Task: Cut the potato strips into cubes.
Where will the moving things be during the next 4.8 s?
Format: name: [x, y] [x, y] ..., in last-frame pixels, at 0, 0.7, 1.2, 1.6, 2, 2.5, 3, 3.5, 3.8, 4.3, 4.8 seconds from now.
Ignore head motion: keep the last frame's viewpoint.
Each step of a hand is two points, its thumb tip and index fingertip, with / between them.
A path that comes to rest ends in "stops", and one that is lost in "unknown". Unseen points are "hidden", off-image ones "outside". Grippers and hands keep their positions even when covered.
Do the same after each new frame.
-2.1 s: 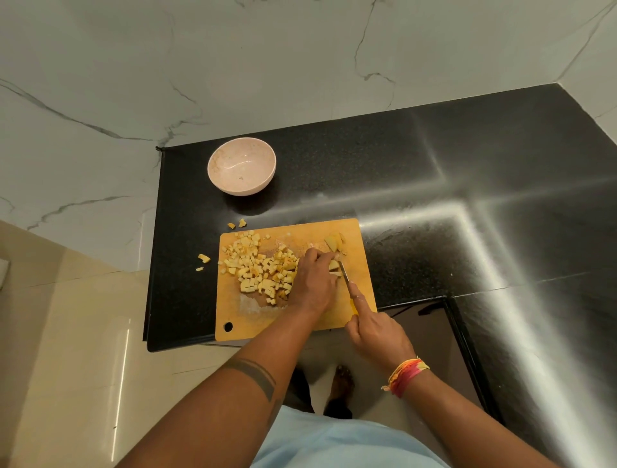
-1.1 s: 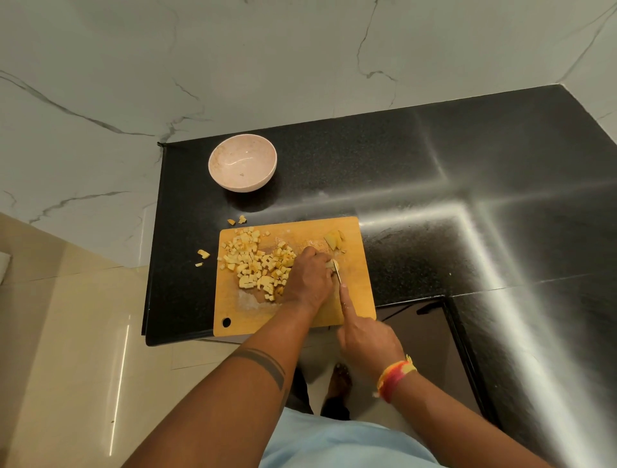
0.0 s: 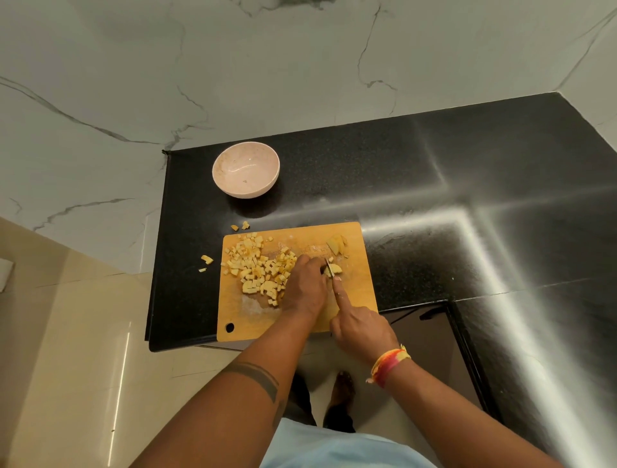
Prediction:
yellow-handled knife: [336, 286] [351, 292] [335, 280] [327, 281] [357, 276] [358, 280] [353, 293] [349, 287] [353, 302] [347, 293] [353, 312]
bunch of potato strips: [333, 268] [331, 270] [315, 268] hidden hidden hidden hidden hidden hidden hidden hidden
bunch of potato strips: [334, 246] [334, 246] [334, 246] [334, 246] [340, 242] [337, 255] [339, 276] stops
left hand: [322, 272]/[324, 262] [321, 270]/[324, 259] [308, 261]/[314, 257] [310, 259]/[316, 255] [343, 246]/[338, 231] [339, 260]/[338, 245] [337, 280]/[337, 265] [336, 277]/[336, 265] [337, 278]/[337, 268] [330, 276]/[334, 270] [331, 274]/[336, 267]
right hand: [338, 314]/[339, 274] [348, 323]/[353, 280] [336, 314]/[338, 271] [330, 310]/[331, 269] [359, 304]/[363, 266] [361, 312]/[363, 272] [356, 321]/[359, 280] [351, 321]/[354, 279] [361, 344]/[363, 298] [351, 320]/[351, 280] [362, 348]/[361, 301]

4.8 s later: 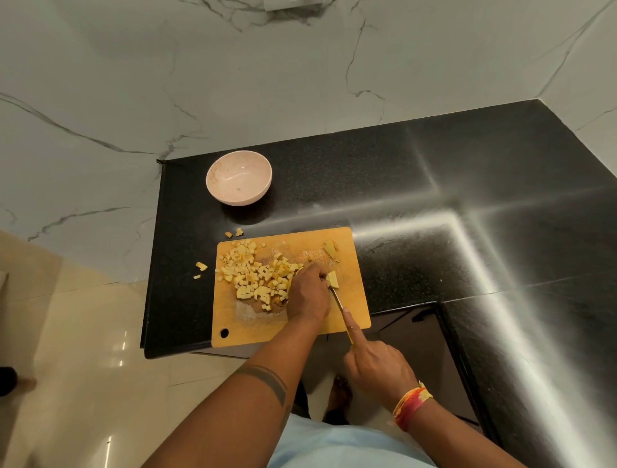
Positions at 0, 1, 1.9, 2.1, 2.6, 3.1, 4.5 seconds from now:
yellow-handled knife: [344, 315] [348, 296] [348, 305] [339, 296] [342, 307] [336, 302] [323, 296]
left hand: [322, 278]/[327, 272] [330, 277]/[330, 264] [328, 278]/[327, 265] [325, 277]/[326, 267] [327, 276]/[326, 271] [322, 278]/[322, 272] [312, 265]/[315, 263]
right hand: [353, 350]/[352, 304] [352, 325]/[354, 284] [351, 336]/[354, 292] [343, 325]/[344, 283] [345, 341]/[347, 296] [339, 335]/[342, 290] [325, 325]/[328, 284]

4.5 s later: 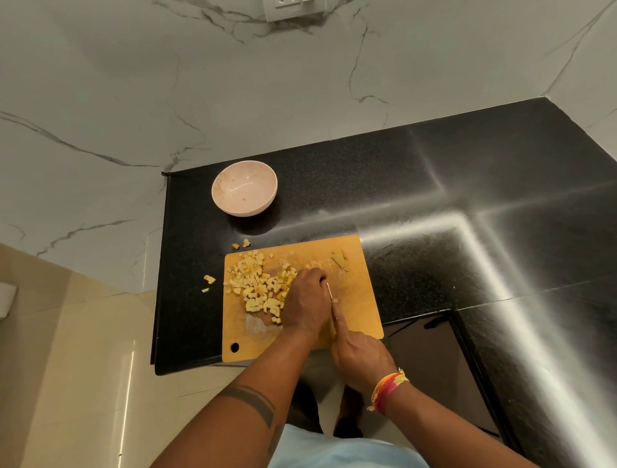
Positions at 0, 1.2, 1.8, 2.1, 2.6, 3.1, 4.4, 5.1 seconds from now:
yellow-handled knife: [335, 308] [359, 292] [358, 308] [353, 305] [358, 320] [353, 308] [370, 310] [355, 306]
bunch of potato strips: [338, 260] [341, 266] [344, 290] stops
left hand: [322, 276]/[324, 273] [340, 273]/[342, 261] [343, 292]/[342, 279] [341, 290]/[342, 281] [341, 290]/[340, 281] [336, 290]/[340, 285] [344, 286]/[345, 272] [339, 287]/[340, 277]
right hand: [337, 338]/[339, 296] [362, 322]/[364, 281] [360, 338]/[363, 295] [355, 335]/[357, 294] [364, 363]/[367, 316] [356, 340]/[357, 297] [370, 338]/[374, 297] [359, 335]/[360, 293]

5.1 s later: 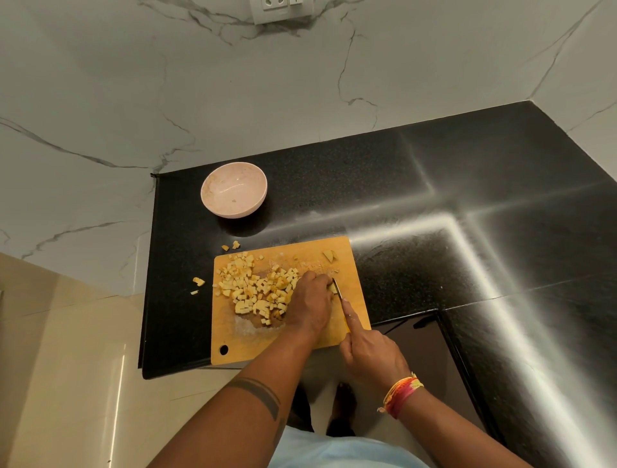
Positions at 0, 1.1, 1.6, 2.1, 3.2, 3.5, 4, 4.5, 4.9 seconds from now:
yellow-handled knife: [344, 307] [336, 302] [353, 316] [330, 297] [346, 290] [350, 304] [352, 314] stops
small potato slice: [329, 256] [329, 256] [329, 256] [329, 256] [329, 264] [329, 284] [337, 291] stops
left hand: [328, 288]/[329, 278] [325, 287]/[325, 283] [323, 288]/[323, 282] [314, 276]/[313, 273] [331, 262]/[334, 260] [333, 287]/[334, 282] [331, 292]/[336, 281] [338, 292]/[337, 287] [337, 291]/[338, 288]
right hand: [347, 336]/[349, 294] [340, 336]/[341, 293] [355, 350]/[361, 306] [334, 328]/[338, 286] [348, 316]/[350, 278] [352, 331]/[354, 291] [353, 340]/[357, 301] stops

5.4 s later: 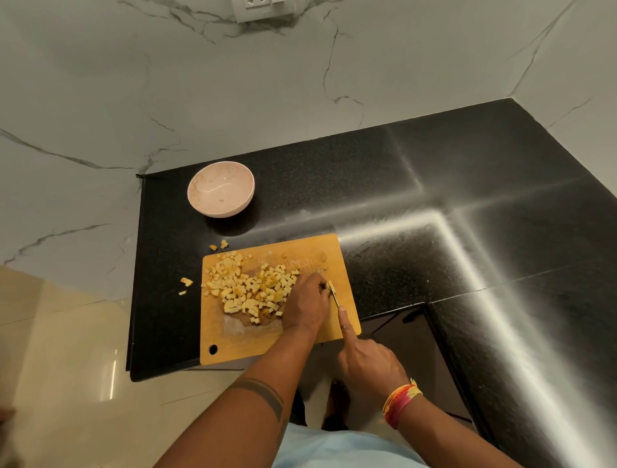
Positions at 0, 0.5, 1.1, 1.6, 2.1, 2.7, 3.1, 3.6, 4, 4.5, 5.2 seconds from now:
yellow-handled knife: [340, 312] [354, 309] [345, 308] [347, 320] [338, 305] [336, 307] [341, 320] [318, 307] [343, 292] [348, 293] [339, 301]
small potato slice: [330, 287] [334, 283] [332, 286] [333, 287] [334, 288] [334, 289] [332, 289] [309, 291] hidden hidden hidden
thin potato scrap: [321, 257] [321, 257] [321, 257] [321, 257] [321, 257] [321, 257] [321, 257] [321, 257] [322, 253] [330, 263] [325, 285]
left hand: [326, 286]/[325, 283] [336, 284]/[327, 280] [329, 284]/[329, 275] [329, 284]/[328, 278] [327, 283]/[325, 281] [322, 286]/[322, 285] [321, 283]/[320, 284] [303, 279]/[303, 276] [322, 253]/[321, 248] [328, 267]/[333, 262] [325, 283]/[325, 281]
right hand: [347, 349]/[346, 305] [358, 333]/[359, 292] [347, 336]/[351, 295] [351, 359]/[355, 314] [341, 338]/[343, 297] [339, 338]/[340, 296] [351, 354]/[350, 309] [322, 337]/[324, 297] [345, 316]/[349, 281] [352, 320]/[353, 283] [342, 329]/[344, 289]

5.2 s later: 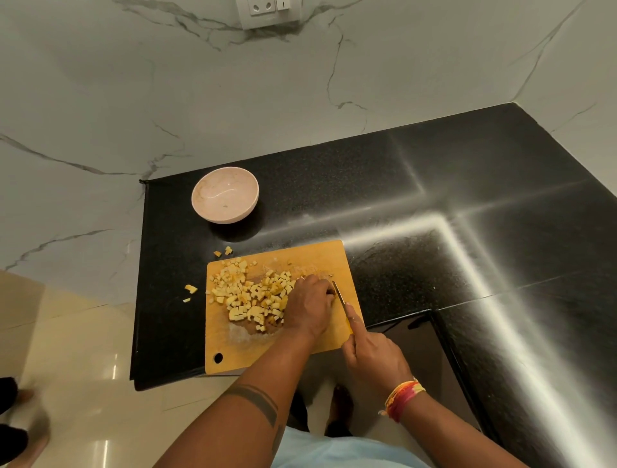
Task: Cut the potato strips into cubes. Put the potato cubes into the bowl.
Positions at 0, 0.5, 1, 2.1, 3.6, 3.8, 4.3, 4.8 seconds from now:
yellow-handled knife: [346, 309] [352, 319] [350, 326] [349, 318] [366, 275] [367, 272] [361, 270] [361, 270]
left hand: [331, 290]/[331, 288] [330, 291]/[330, 290] [331, 292]/[329, 291] [323, 288]/[323, 286] [346, 285]/[349, 283] [352, 283]/[356, 280] [284, 281]/[284, 275] [254, 309]/[248, 273]
right hand: [349, 337]/[351, 297] [355, 352]/[358, 308] [357, 363]/[358, 317] [354, 349]/[356, 307] [370, 295]/[373, 276] [372, 291]/[376, 285] [300, 289]/[308, 267] [267, 313]/[271, 267]

